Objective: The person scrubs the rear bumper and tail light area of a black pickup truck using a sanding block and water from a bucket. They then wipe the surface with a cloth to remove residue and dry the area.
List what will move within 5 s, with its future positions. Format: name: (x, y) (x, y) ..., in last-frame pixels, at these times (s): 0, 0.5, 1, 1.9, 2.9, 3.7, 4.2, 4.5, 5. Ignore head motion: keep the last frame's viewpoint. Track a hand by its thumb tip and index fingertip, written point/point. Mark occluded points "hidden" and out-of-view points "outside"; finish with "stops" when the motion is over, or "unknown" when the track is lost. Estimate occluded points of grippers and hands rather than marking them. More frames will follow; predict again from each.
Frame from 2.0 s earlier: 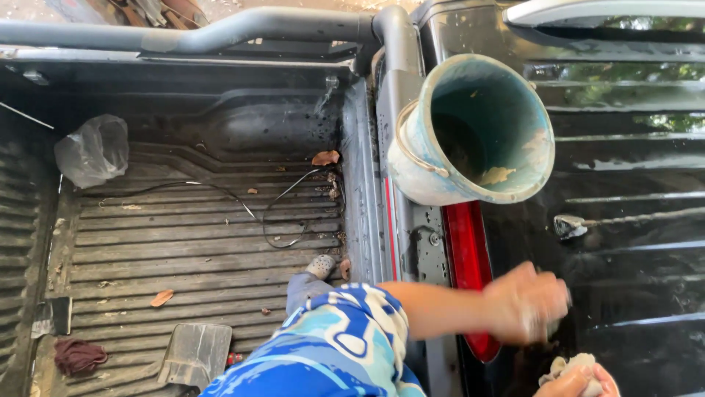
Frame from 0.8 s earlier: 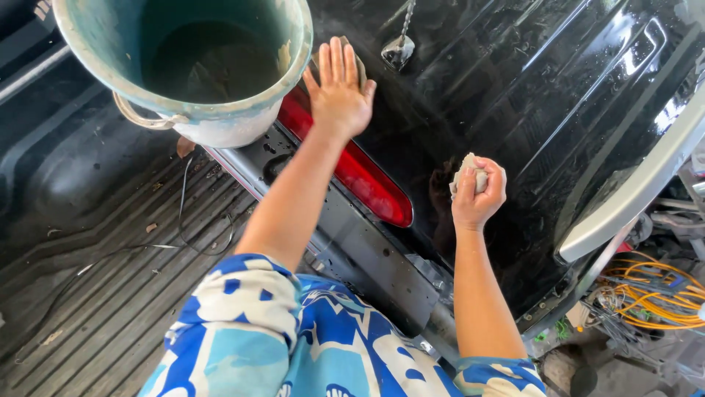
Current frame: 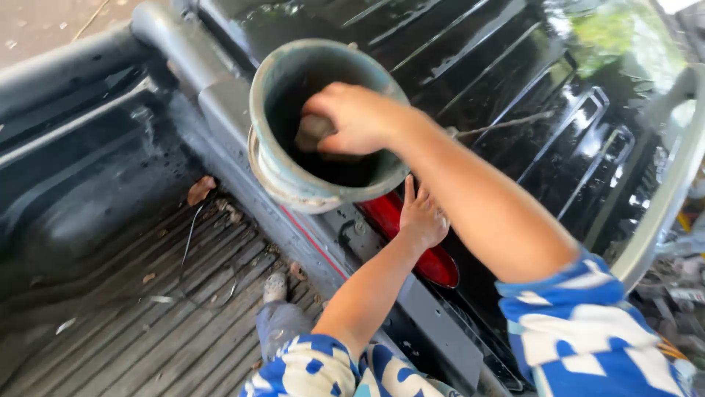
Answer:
beige cloth rag: (313, 132) (308, 161) (412, 181) (554, 210) (558, 205) stops
dark sanding block: (444, 203) (439, 204) (434, 204) (454, 181) hidden (494, 166) (473, 173) (476, 164) (473, 163)
left hand: (451, 214)/(447, 185) (456, 217)/(450, 188) (448, 217)/(440, 184) (474, 206)/(467, 171) (444, 188)/(434, 151) (437, 193)/(434, 160) (436, 190)/(432, 158) (435, 189)/(431, 157) (431, 187)/(426, 154)
right hand: (325, 144)/(306, 109) (324, 158)/(299, 139) unknown

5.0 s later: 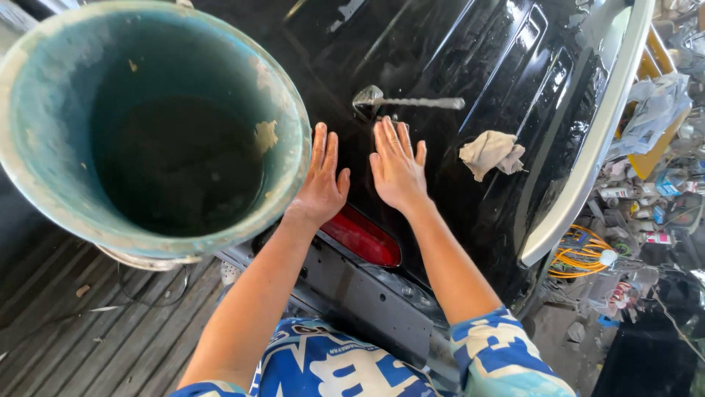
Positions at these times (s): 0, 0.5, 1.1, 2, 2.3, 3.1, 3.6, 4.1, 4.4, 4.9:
left hand: (346, 174)/(332, 135) (347, 172)/(332, 134) (354, 177)/(344, 143) stops
right hand: (376, 148)/(382, 114) (406, 123)/(389, 96) (405, 119)/(387, 95) (384, 152)/(392, 118) (407, 119)/(420, 88) (390, 126)/(399, 96) (398, 114)/(412, 87) (402, 128)/(418, 98) (411, 119)/(426, 92) (425, 97)/(442, 73)

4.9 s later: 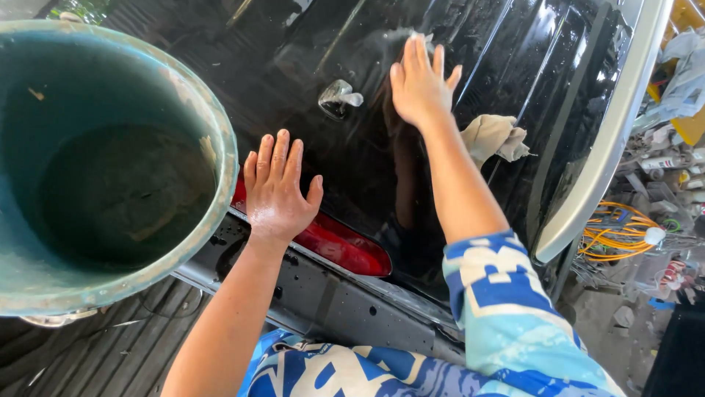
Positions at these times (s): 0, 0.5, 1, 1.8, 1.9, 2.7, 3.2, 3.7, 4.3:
right hand: (390, 78)/(408, 45) (395, 94)/(417, 65) (384, 109)/(414, 83) (376, 122)/(396, 85) (394, 79)/(418, 49) (376, 106)/(391, 72) (374, 113)/(397, 76) (369, 114)/(404, 82) (401, 60)/(426, 32)

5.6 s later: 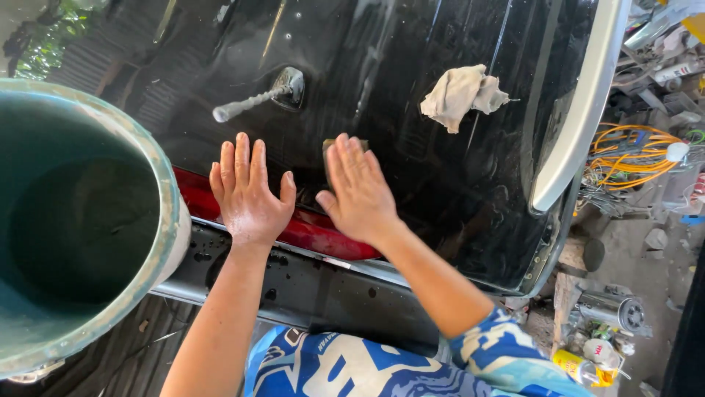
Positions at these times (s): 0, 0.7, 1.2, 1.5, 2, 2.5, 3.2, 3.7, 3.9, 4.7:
dark sanding block: (343, 156) (398, 64) (398, 96) (395, 113) (397, 121) (392, 143) (396, 141) (390, 151) (390, 153) (394, 156)
left hand: (286, 173)/(258, 140) (286, 174)/(258, 143) (286, 172)/(257, 141) (285, 175)/(258, 143) (285, 176)/(257, 144) (299, 174)/(277, 145) (439, 167)/(425, 158) (412, 203)/(410, 196) (414, 204)/(416, 187) (414, 246)/(412, 237)
right hand: (324, 176)/(345, 127) (361, 87)/(389, 51) (374, 127)/(390, 89) (377, 143)/(387, 105) (376, 151)/(389, 115) (367, 163)/(385, 124) (369, 159)/(379, 125) (366, 164)/(377, 132) (367, 163)/(378, 134) (381, 187)/(392, 145)

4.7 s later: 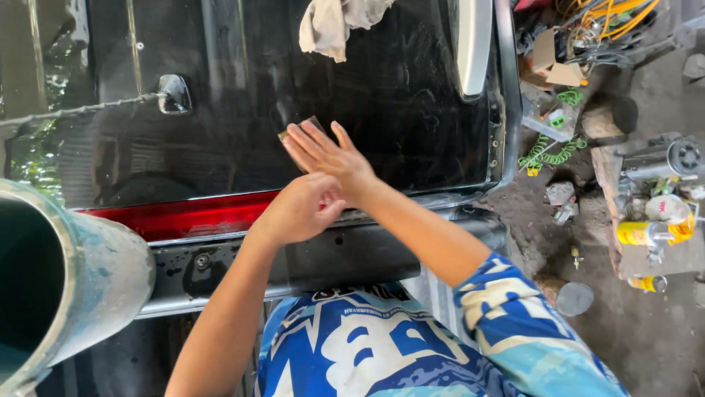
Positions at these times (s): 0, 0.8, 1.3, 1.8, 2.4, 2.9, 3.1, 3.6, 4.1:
dark sanding block: (304, 136) (301, 150) (335, 156) (411, 169) (385, 163) (393, 151) (442, 143) (459, 138) (427, 110)
left hand: (340, 214)/(336, 207) outside (308, 278)/(307, 246) (283, 257)/(280, 235) (289, 227)/(282, 210) (279, 156)/(270, 140) (281, 154)/(271, 136) (282, 149)/(274, 131) (284, 150)/(275, 131)
right hand: (306, 169)/(297, 127) (291, 183)/(300, 143) (323, 188)/(334, 155) (378, 200)/(395, 166) (375, 189)/(395, 154) (382, 179)/(394, 145) (422, 167)/(437, 139) (440, 160)/(455, 130) (397, 142)/(415, 109)

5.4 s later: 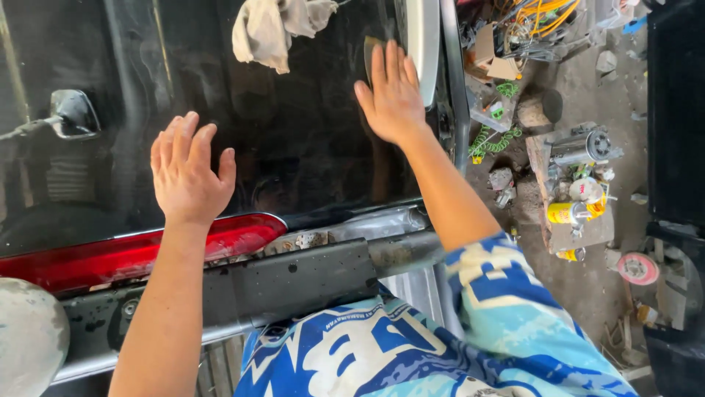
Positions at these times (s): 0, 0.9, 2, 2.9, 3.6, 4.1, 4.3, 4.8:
beige cloth rag: (275, 29) (275, 29) (275, 29) (275, 29) (191, 2) (200, 11) (275, 29) (260, 23)
dark sanding block: (379, 57) (359, 92) (360, 138) (268, 193) (136, 78) (139, 75) (149, 77) (170, 96)
left hand: (226, 153)/(210, 132) (227, 152)/(211, 132) (225, 153)/(211, 130) (261, 208)/(242, 203) (185, 97)/(126, 60) (186, 88)/(129, 59) (191, 82)/(131, 58) (202, 109)/(156, 79)
right hand: (359, 94)/(381, 54) (338, 124)/(364, 88) (347, 172)/(372, 135) (285, 155)/(276, 150) (168, 26)/outside (181, 36)/outside (256, 37)/(264, 11) (244, 40)/(256, 14)

